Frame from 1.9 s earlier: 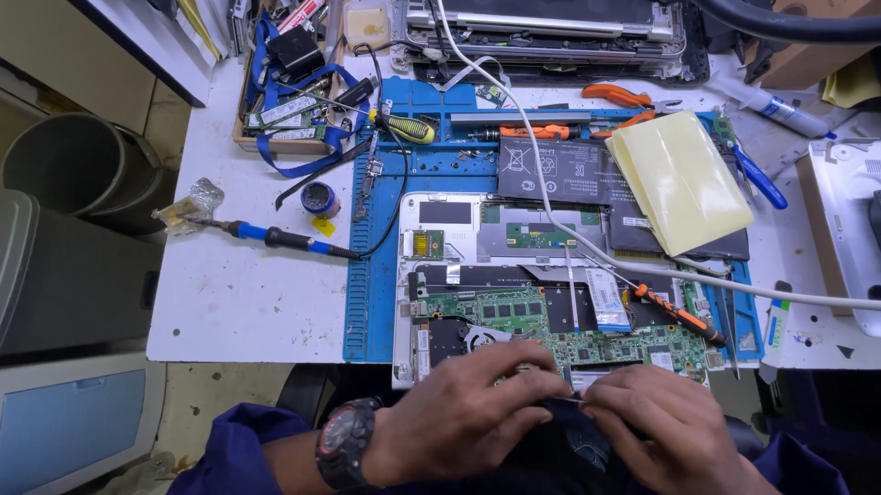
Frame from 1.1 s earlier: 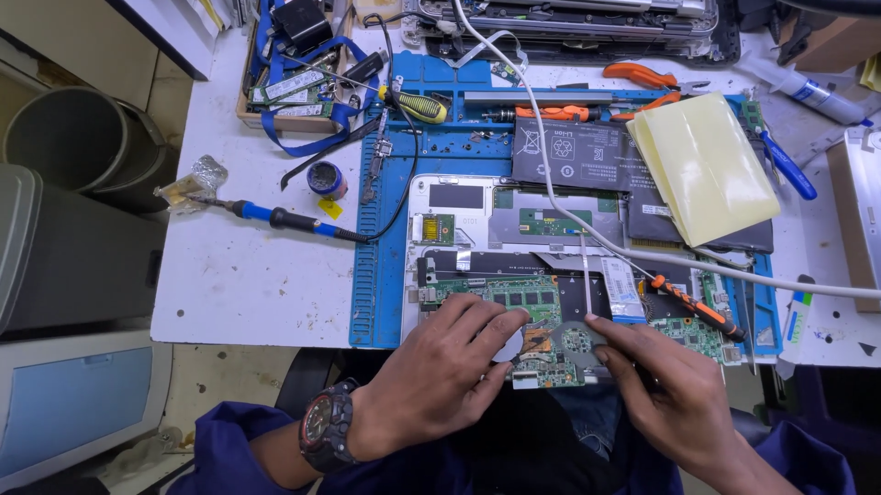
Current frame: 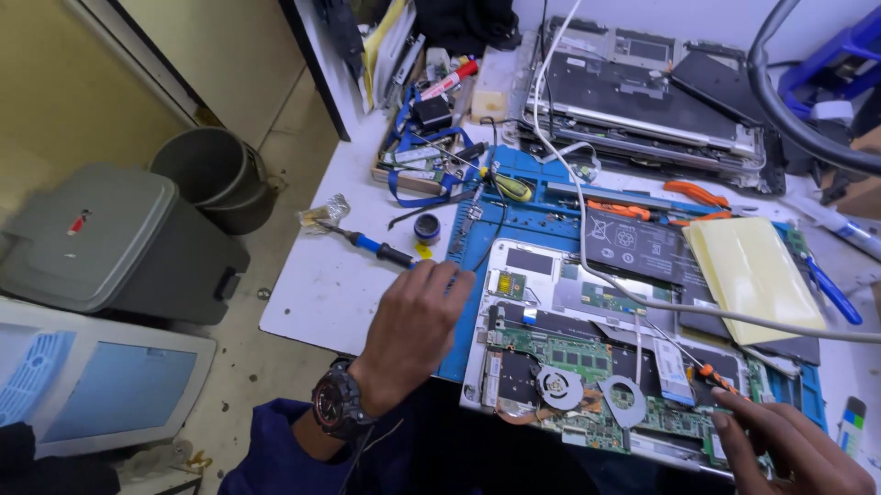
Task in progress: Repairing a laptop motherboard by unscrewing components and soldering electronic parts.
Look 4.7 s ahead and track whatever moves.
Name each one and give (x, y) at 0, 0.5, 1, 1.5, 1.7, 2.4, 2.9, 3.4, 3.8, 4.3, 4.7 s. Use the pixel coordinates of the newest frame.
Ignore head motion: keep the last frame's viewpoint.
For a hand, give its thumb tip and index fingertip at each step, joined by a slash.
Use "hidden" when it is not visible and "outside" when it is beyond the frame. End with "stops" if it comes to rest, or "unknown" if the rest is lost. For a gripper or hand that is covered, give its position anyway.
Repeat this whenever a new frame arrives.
blue and black soldering iron: (381, 252) (370, 242) (388, 250) (402, 260) (398, 264) (388, 255) (384, 253) (385, 255) (391, 244) (395, 240) (418, 219)
crumpled foil with flux: (324, 214) (324, 214) (324, 214) (324, 214) (324, 214) (328, 230) (331, 228) (330, 232) (332, 237) (340, 247) (347, 251)
left hand: (438, 303)/(470, 279) (405, 273)/(425, 263) (422, 269)/(449, 255) (396, 265)/(426, 243) (318, 241)/(336, 224) (323, 249)/(302, 199) (325, 255)/(276, 191) (344, 265)/(297, 195) (332, 251)/(326, 241) (335, 257)/(332, 269) (341, 263)/(335, 268)
right hand: (712, 420)/(711, 392) (704, 421)/(699, 389) (708, 420)/(702, 390) (650, 416)/(642, 382) (540, 415)/(531, 378) (417, 273)/(412, 259) (407, 267)/(418, 266) (403, 254)/(408, 257) (410, 247)/(410, 251) (410, 251)/(417, 251) (436, 226)/(439, 226)

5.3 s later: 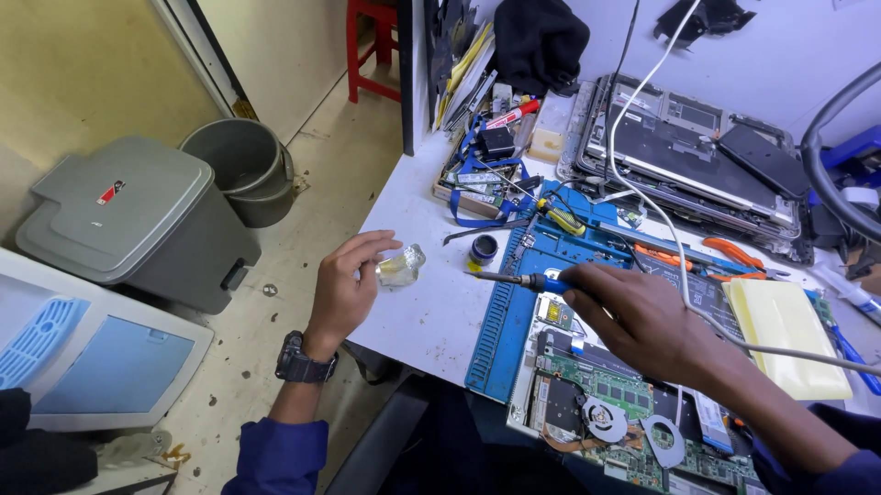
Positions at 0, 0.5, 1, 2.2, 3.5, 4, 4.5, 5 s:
blue and black soldering iron: (557, 286) (599, 329) (703, 343) (701, 395) (702, 390) (693, 389) (699, 389) (699, 357)
left hand: (367, 254)/(401, 245) (394, 252)/(397, 245) (731, 394)/(757, 362) (659, 402)/(672, 340) (661, 408)/(680, 362) (665, 395)/(676, 345) (626, 377)/(656, 366) (648, 338)/(661, 326)
right hand: (571, 294)/(558, 297) (601, 343)/(598, 330) (746, 391)/(740, 344) (717, 417)/(701, 388) (717, 417)/(696, 383) (704, 414)/(694, 381) (705, 409)/(694, 381) (679, 417)/(661, 364)

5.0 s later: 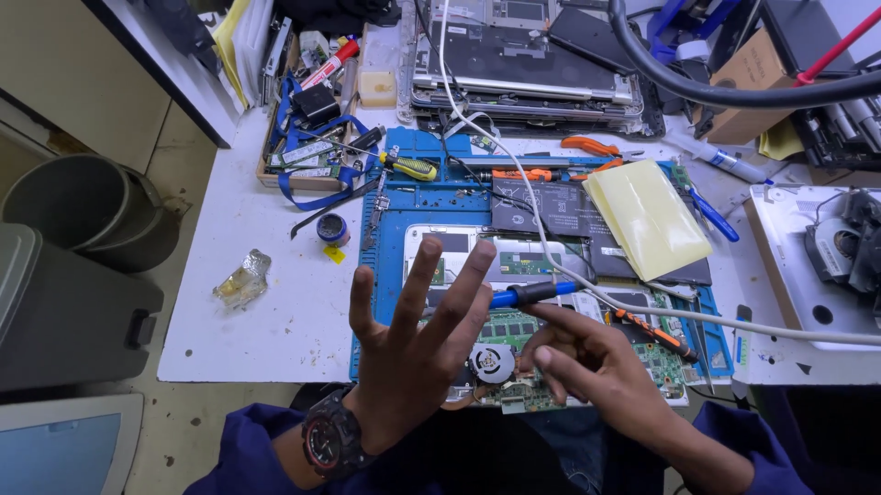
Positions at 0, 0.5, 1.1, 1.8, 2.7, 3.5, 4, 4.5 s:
blue and black soldering iron: (520, 296) (523, 327) (555, 363) (641, 355) (677, 99) (583, 133) (538, 140) (448, 262)
left hand: (489, 283)/(489, 271) (469, 323)/(493, 309) (503, 352)/(519, 348) (514, 242)/(531, 166) (546, 166)/(560, 161) (569, 198)/(565, 135) (504, 175)/(521, 168) (425, 305)/(457, 254)
right hand: (538, 352)/(520, 300) (529, 360)/(534, 320) (521, 378)/(522, 339) (594, 367)/(585, 337) (611, 118)/(617, 72) (544, 170)/(536, 154) (569, 185)/(541, 132) (638, 196)/(621, 118)

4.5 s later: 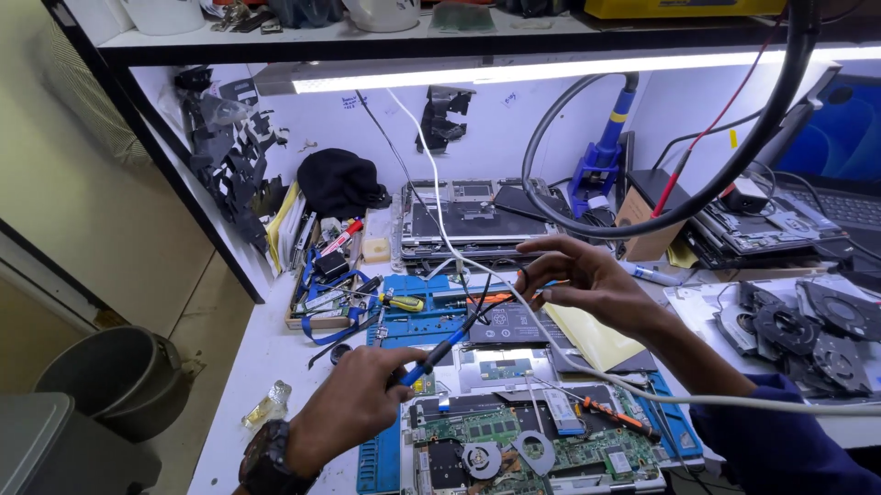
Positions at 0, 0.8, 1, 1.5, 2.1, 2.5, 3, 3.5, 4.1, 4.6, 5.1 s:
blue and black soldering iron: (428, 362) (570, 472) (591, 455) (608, 441) (565, 416) (579, 415) (596, 419) (585, 415) (603, 434) (600, 418) (580, 428)
green laptop motherboard: (508, 443) (508, 443) (508, 443) (508, 443) (508, 443) (494, 430) (489, 435) (492, 436) (496, 440) (494, 438) (488, 436)
left hand: (413, 397)/(435, 356) outside/(493, 473) outside/(586, 452) (567, 456)/(594, 427) (539, 427)/(554, 414) (474, 471)/(462, 429) outside/(466, 423) outside/(461, 416) (462, 473)/(499, 447) (471, 482)/(476, 432) (488, 486)/(462, 444)
right hand: (542, 297)/(519, 252) (631, 326)/(614, 309) (685, 398)/(674, 395) (580, 462)/(575, 430) (550, 431)/(549, 428) (559, 430)/(560, 418) (582, 424)/(577, 419) (555, 444)/(558, 415) (574, 468)/(569, 434) (573, 450)/(567, 418) (553, 454)/(547, 428)

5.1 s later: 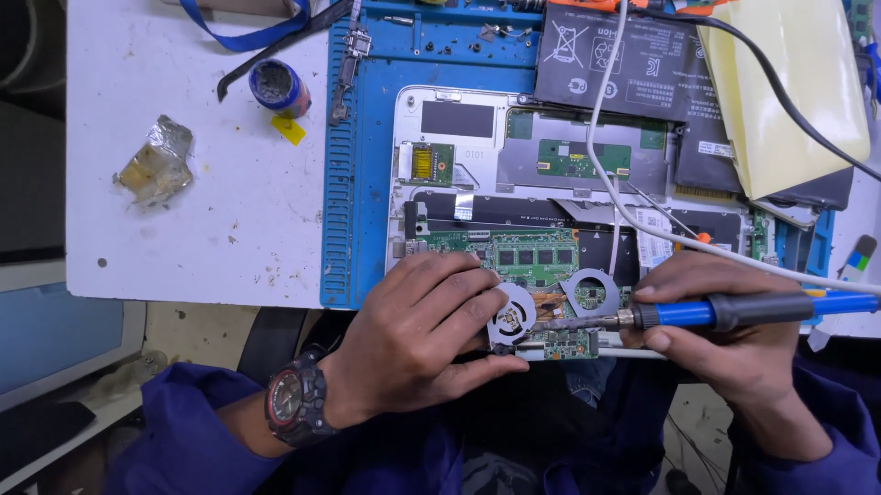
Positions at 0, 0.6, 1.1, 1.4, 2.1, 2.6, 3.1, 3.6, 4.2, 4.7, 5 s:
blue and black soldering iron: (716, 312) (713, 336) (702, 333) (696, 336) (697, 336) (694, 343) (717, 326) (767, 305) (823, 287) (818, 298) (799, 310)
left hand: (534, 370)/(503, 298) (535, 358)/(496, 290) (534, 351)/(493, 288) (532, 357)/(493, 286) (528, 360)/(489, 292) (530, 361)/(487, 291) (530, 361)/(496, 285) (538, 371)/(506, 275) (530, 367)/(510, 271) stops
right hand: (645, 332)/(648, 287) (635, 349)/(641, 314) (625, 340)/(634, 309) (619, 340)/(628, 310) (617, 342)/(630, 315) (615, 340)/(628, 318) (636, 330)/(654, 304) (690, 322)/(692, 286) (747, 302)/(744, 275) (736, 335)/(739, 290) (720, 349)/(726, 304)

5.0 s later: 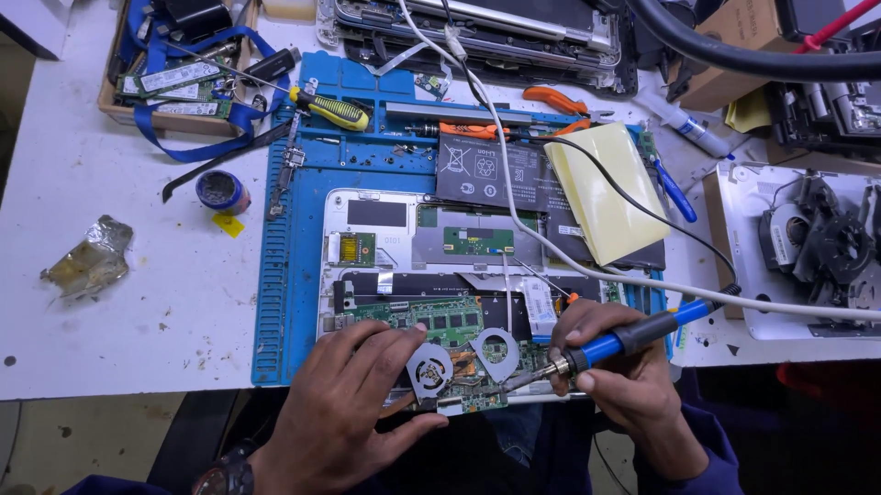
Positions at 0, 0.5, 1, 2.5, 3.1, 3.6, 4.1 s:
blue and black soldering iron: (619, 341) (612, 344) (633, 345) outside (857, 352) (828, 340) (826, 328)
left hand: (443, 423)/(420, 328) (444, 418)/(423, 329) (442, 427)/(422, 338) (635, 280)/(670, 268) (618, 261)/(628, 172) (620, 245)/(619, 149) (583, 228)/(585, 167)
right hand: (577, 378)/(576, 342) (585, 380)/(575, 343) (592, 366)/(583, 337) (878, 432)/(824, 322) (831, 401)/(791, 307) (808, 379)/(767, 294) (797, 370)/(764, 295)

